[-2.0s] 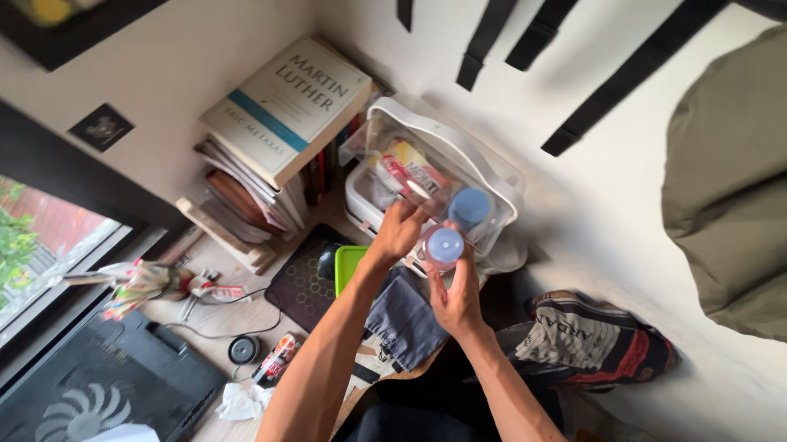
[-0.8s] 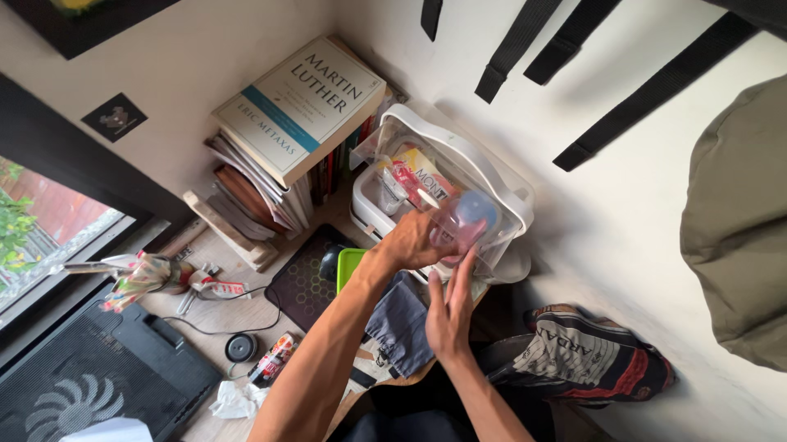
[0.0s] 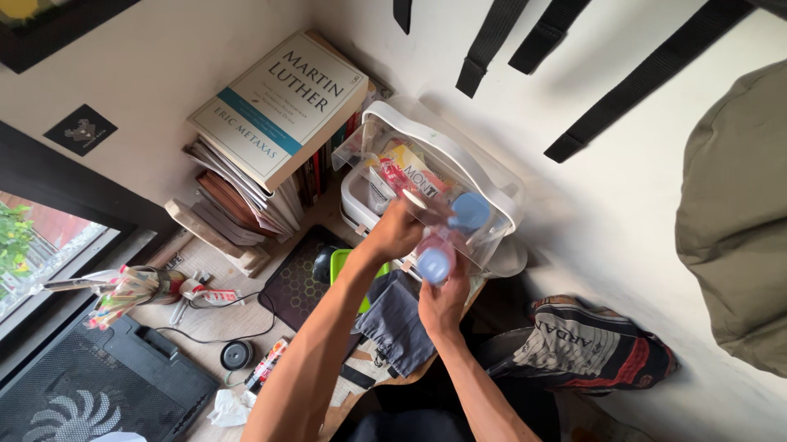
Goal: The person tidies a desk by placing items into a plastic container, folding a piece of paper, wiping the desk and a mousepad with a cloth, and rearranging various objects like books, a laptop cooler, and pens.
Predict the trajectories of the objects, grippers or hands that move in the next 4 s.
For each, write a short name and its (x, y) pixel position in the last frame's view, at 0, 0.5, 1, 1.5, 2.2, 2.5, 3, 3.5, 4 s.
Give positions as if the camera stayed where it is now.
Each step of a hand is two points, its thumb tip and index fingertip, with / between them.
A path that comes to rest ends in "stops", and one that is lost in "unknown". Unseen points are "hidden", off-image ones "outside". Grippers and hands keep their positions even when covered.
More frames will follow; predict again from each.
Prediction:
pink bottle with pale blue cap: (437, 257) (431, 272) (429, 248) (460, 216) (472, 216) (466, 213) stops
container with blue cap: (469, 212) (476, 214) (444, 180) (428, 176) (438, 201) (428, 238) (500, 311) (507, 253) (507, 243)
green-lidded plastic box: (344, 269) (344, 269) (344, 269) (344, 269) (344, 269) (344, 269) (344, 269) (344, 269) (323, 290)
left hand: (425, 233)/(453, 217) (473, 233)/(468, 204) (456, 195)/(436, 158) (447, 190)/(424, 152) (451, 216)/(440, 172) (441, 256)/(425, 208) (442, 341)/(437, 293) (330, 298)/(320, 295) (310, 298)/(304, 291)
right hand: (425, 268)/(451, 239) (420, 271)/(440, 253) (415, 247)/(449, 223) (478, 223)/(467, 202) (459, 224)/(440, 211) (406, 280)/(440, 244) (473, 312)/(500, 298) (485, 257)/(515, 247) (464, 307)/(466, 301)

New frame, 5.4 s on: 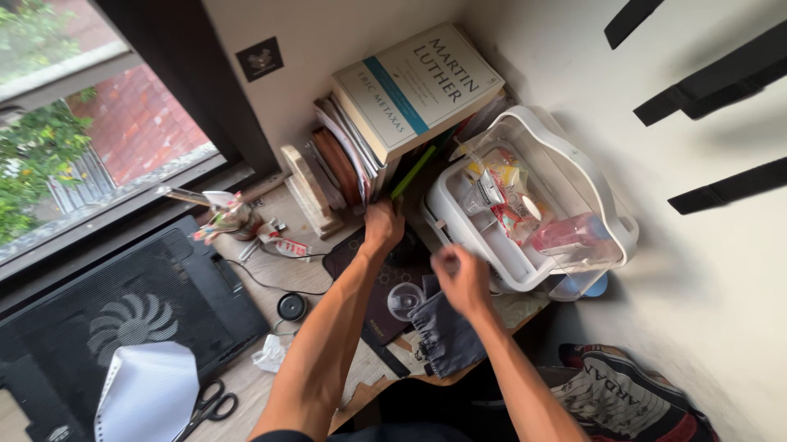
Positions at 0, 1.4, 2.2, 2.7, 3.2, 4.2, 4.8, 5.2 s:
gray-blue cloth pouch: (448, 334) (447, 326) (378, 279) (368, 292) (357, 263) (279, 144) (269, 147) (233, 132)
left hand: (399, 202)/(392, 207) (422, 324)/(423, 300) (348, 287)/(352, 275) (350, 306)/(337, 285) (328, 255)/(349, 255) (339, 218)/(290, 187) (335, 218)/(294, 188) (275, 255)/(275, 249)
right hand: (432, 260)/(441, 256) (452, 303)/(448, 290) (409, 283)/(402, 264) (389, 289)/(387, 241) (358, 267)/(356, 249) (297, 128)/(302, 129) (282, 151)/(280, 147) (258, 120)/(249, 110)

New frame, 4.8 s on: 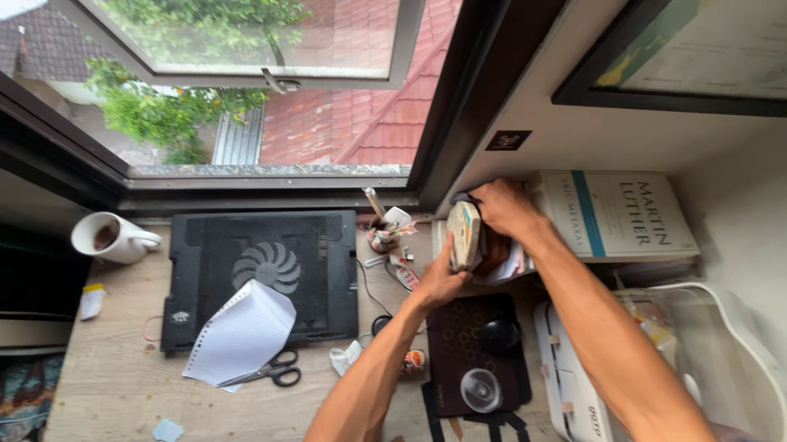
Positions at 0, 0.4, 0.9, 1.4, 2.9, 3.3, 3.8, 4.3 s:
gray-blue cloth pouch: (466, 198) (471, 182) (354, 294) (338, 202) hidden (376, 216) (378, 218) (372, 214)
pen holder cup with stationery: (384, 235) (384, 235) (384, 235) (384, 235) (415, 202) (394, 230) (397, 230) (382, 229)
small red and white packet: (406, 276) (406, 276) (406, 276) (406, 276) (406, 276) (406, 276) (412, 256) (419, 235)
left hand: (470, 277)/(449, 232) (421, 284)/(419, 278) (349, 296)/(338, 273) (333, 262)/(326, 245) (390, 239)/(364, 208) (379, 247)/(364, 202) (391, 237)/(377, 204) (390, 236)/(381, 211)
right hand: (470, 204)/(469, 199) (487, 180)/(483, 169) (351, 310)/(345, 273) (348, 205)/(347, 201) (361, 233)/(367, 222) (375, 240)/(375, 242) (406, 255)/(409, 253) (420, 228)/(425, 228)

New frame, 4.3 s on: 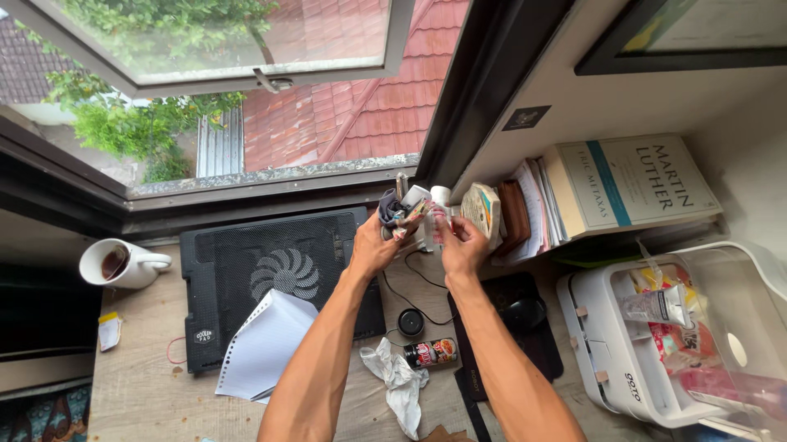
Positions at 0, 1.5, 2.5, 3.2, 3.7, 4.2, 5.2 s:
gray-blue cloth pouch: (391, 210) (387, 207) (391, 206) (429, 193) stops
pen holder cup with stationery: (401, 223) (399, 220) (403, 216) (443, 205) (441, 210) stops
small red and white packet: (437, 225) (422, 217) hidden hidden hidden hidden hidden
left hand: (412, 231)/(399, 205) (401, 228)/(394, 217) (413, 240)/(399, 212) (438, 227)/(430, 188) (430, 238)/(424, 202) (403, 246)/(402, 229) (404, 232)/(413, 207)
right hand: (439, 218)/(444, 217) (422, 214)/(435, 209) (418, 216)/(423, 190) (426, 302)/(424, 301) (408, 262)/(406, 260) (443, 255)/(445, 252) (459, 227)/(460, 219)

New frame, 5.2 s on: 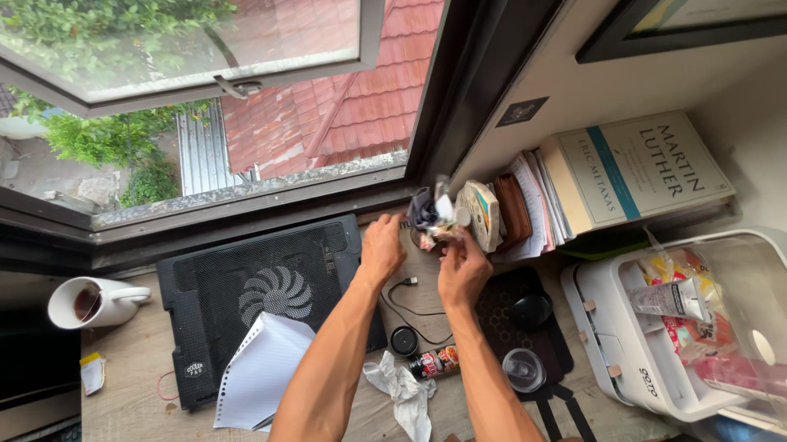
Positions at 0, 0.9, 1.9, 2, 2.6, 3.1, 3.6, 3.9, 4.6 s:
small black bottle with red-orange label: (434, 362) (434, 362) (448, 364) (447, 366) (449, 404) (714, 411) (702, 372) (694, 368) (694, 368)
small clear plastic cup: (521, 370) (521, 370) (518, 398) (517, 397) (499, 405) (524, 409) (524, 409) (524, 409) (524, 402)
left hand: (395, 242)/(402, 216) (426, 236)/(416, 205) (440, 377)/(448, 358) (438, 389)/(445, 364) (464, 387)/(473, 392) (609, 397)/(594, 380) (583, 374)/(571, 364) (531, 353)/(523, 344) (522, 400)/(523, 374)
right hand: (452, 237)/(452, 228) (448, 227)/(440, 221) (501, 384)/(534, 353) (498, 398)/(532, 363) (513, 410)/(522, 374) (681, 394)/(729, 397) (682, 367)/(741, 369) (641, 407)/(680, 402) (529, 400)/(519, 402)

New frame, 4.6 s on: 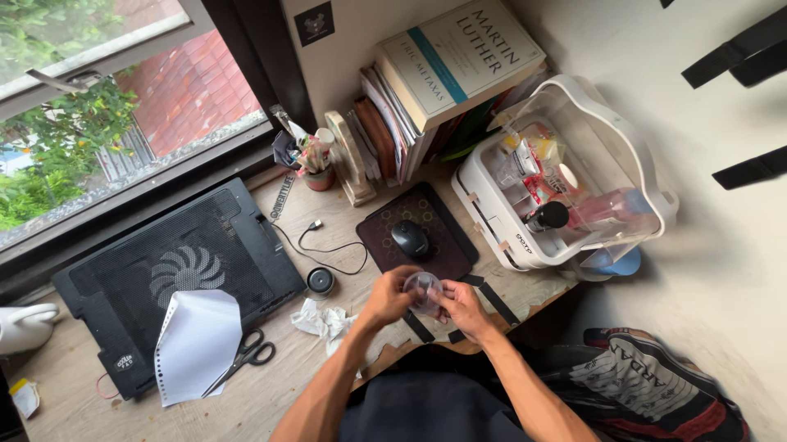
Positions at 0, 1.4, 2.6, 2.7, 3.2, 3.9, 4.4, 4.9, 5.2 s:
black computer mouse: (409, 238) (415, 240) (321, 332) (333, 325) (326, 326) stops
crumpled white wipe: (323, 323) (323, 323) (413, 279) (431, 242) (394, 278) (453, 242) (413, 206) (444, 213) (395, 245)
mousepad with hexagon pattern: (417, 241) (417, 241) (417, 241) (417, 241) (417, 241) (417, 241) (414, 249) (311, 246) (302, 248)
left hand: (422, 291)/(422, 272) (437, 176)/(437, 165) (324, 313)/(312, 312) (339, 317)/(325, 312) (397, 327)/(394, 298) (391, 290)/(389, 284) (367, 252)/(355, 227) (266, 231)/(250, 214) (392, 292)/(393, 274)
right hand: (431, 291)/(427, 296) (404, 253)/(412, 217) (420, 287)/(416, 282) (438, 237)/(440, 215) (411, 293)/(389, 279) (450, 257)/(443, 238) (420, 229)/(403, 207) (451, 235)/(440, 207) (405, 262)/(382, 247)

